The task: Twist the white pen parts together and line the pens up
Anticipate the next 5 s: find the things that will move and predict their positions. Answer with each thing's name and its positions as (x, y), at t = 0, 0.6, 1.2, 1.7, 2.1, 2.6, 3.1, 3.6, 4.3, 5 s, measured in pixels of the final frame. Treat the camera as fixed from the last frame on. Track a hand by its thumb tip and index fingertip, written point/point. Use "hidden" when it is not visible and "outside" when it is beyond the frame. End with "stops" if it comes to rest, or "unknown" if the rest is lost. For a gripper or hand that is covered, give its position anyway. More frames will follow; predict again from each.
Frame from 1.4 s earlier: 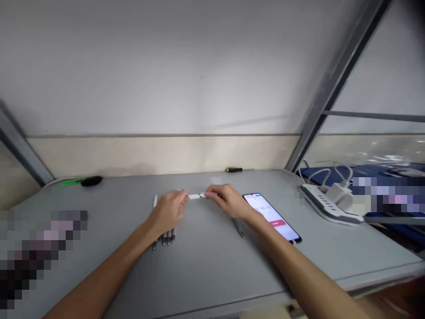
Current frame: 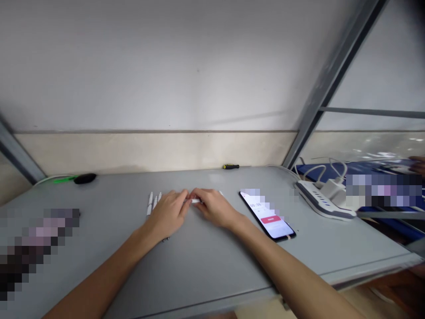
white pen with grey grip: (195, 201) (196, 200) (215, 182) (193, 183) (193, 191) (192, 198) (192, 195) (191, 193) (194, 191) (191, 196)
left hand: (189, 201)/(188, 205) (189, 202)/(190, 205) (180, 187)/(185, 185) (182, 191)/(187, 190) (183, 195)/(189, 193) (185, 199)/(188, 205) (188, 196)/(187, 192) (182, 188)/(180, 195) (185, 195)/(181, 186) (181, 193)/(178, 201)
right hand: (198, 203)/(191, 201) (201, 201)/(194, 200) (216, 170)/(209, 170) (206, 182)/(198, 182) (202, 190)/(194, 188) (195, 198)/(190, 198) (196, 195)/(191, 196) (196, 193)/(192, 193) (198, 191)/(194, 192) (197, 195)/(190, 198)

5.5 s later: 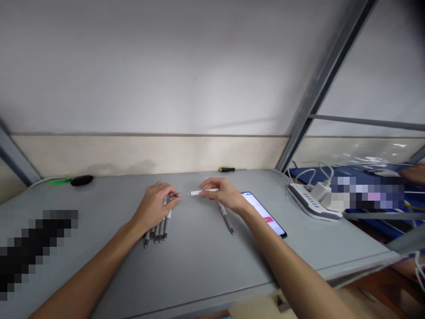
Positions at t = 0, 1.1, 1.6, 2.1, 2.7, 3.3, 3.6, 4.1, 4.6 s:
white pen with grey grip: (195, 193) (207, 187) (220, 195) (217, 197) (206, 204) (216, 215) (223, 221) stops
white pen with grey grip: (167, 222) (167, 222) (167, 222) (167, 222) (167, 222) (167, 222) (170, 214) (179, 210) (188, 199)
left hand: (179, 198)/(177, 198) (176, 206)/(176, 209) (179, 208)/(179, 209) (179, 208)/(179, 209) (179, 209)/(178, 211) (179, 208)/(178, 211) (179, 208)/(178, 210) (179, 212)/(184, 208) (184, 201)/(184, 198)
right hand: (202, 194)/(201, 190) (222, 166)/(218, 173) (229, 168)/(231, 181) (226, 170)/(227, 179) (208, 183)/(209, 190) (214, 199)/(213, 196) (216, 201)/(213, 193) (212, 189)/(209, 184) (197, 198)/(194, 197)

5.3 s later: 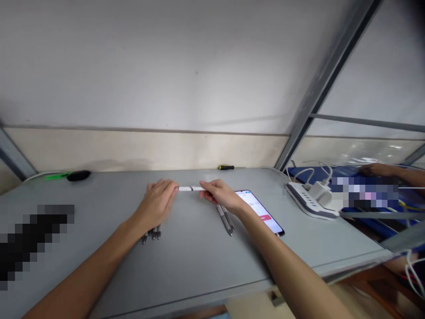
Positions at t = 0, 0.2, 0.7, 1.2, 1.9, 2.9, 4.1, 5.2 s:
right hand: (200, 182)/(202, 199) (200, 182)/(203, 198) (200, 184)/(200, 194) (199, 188)/(198, 186) (196, 194)/(198, 194) (206, 190)/(201, 189) (196, 191)/(196, 194) (200, 187)/(202, 196)

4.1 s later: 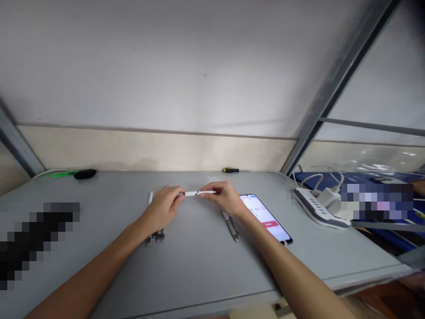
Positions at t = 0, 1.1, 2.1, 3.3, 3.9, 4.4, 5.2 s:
white pen with grey grip: (191, 193) (190, 193) (189, 193) (225, 190) (223, 191) (221, 211) (227, 224)
left hand: (184, 195)/(187, 198) (183, 194)/(186, 197) (178, 194)/(179, 202) (172, 199)/(170, 198) stops
right hand: (202, 194)/(201, 196) (206, 190)/(207, 199) (202, 194)/(200, 197) (223, 173)/(221, 165) (221, 173)/(215, 169) (212, 189)/(214, 191) (214, 202)/(214, 199)

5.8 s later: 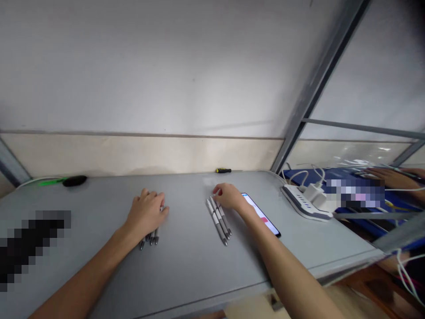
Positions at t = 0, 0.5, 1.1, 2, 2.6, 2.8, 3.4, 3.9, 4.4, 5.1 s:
white pen with grey grip: (158, 230) (163, 211) (167, 210) (184, 195) (181, 194) (182, 194) (182, 193) (183, 195) (183, 198) (189, 194)
left hand: (166, 207)/(162, 210) (165, 208)/(167, 207) (169, 210)/(172, 207) (177, 196)/(178, 200) (168, 197)/(170, 205) (172, 195)/(172, 205) (175, 196)/(177, 197) (173, 196)/(173, 204) (176, 198)/(177, 205) (173, 199)/(183, 196)
right hand: (215, 198)/(214, 195) (218, 198)/(212, 196) (218, 193)/(212, 193) (196, 191)/(199, 201) (195, 191)/(196, 198) (194, 193)/(192, 192) (196, 191)/(197, 193) (195, 196)/(195, 195) (194, 195)/(194, 202) (204, 197)/(200, 193)

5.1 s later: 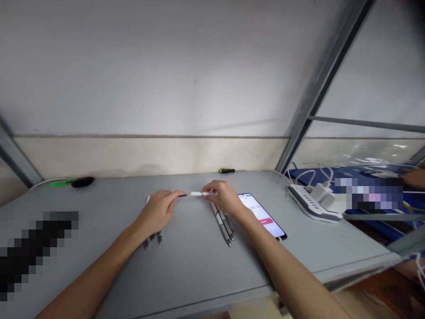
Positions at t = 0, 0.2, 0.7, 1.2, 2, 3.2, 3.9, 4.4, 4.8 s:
white pen with grey grip: (192, 194) (193, 191) (188, 196) (187, 197) (189, 197) (186, 194) (184, 195) (183, 196) (186, 192)
left hand: (176, 199)/(186, 196) (174, 197)/(183, 196) (178, 197)/(178, 203) (179, 198)/(182, 203) (180, 199)/(185, 199) (177, 197)/(181, 197) (177, 196)/(179, 199) (167, 200)/(174, 206) (177, 196)/(181, 201)
right hand: (207, 197)/(203, 193) (210, 193)/(206, 190) (199, 198)/(194, 195) (198, 199)/(193, 197) (199, 189)/(200, 201) (200, 191)/(199, 196) (197, 195)/(195, 193) (197, 192)/(199, 204) (200, 186)/(198, 194)

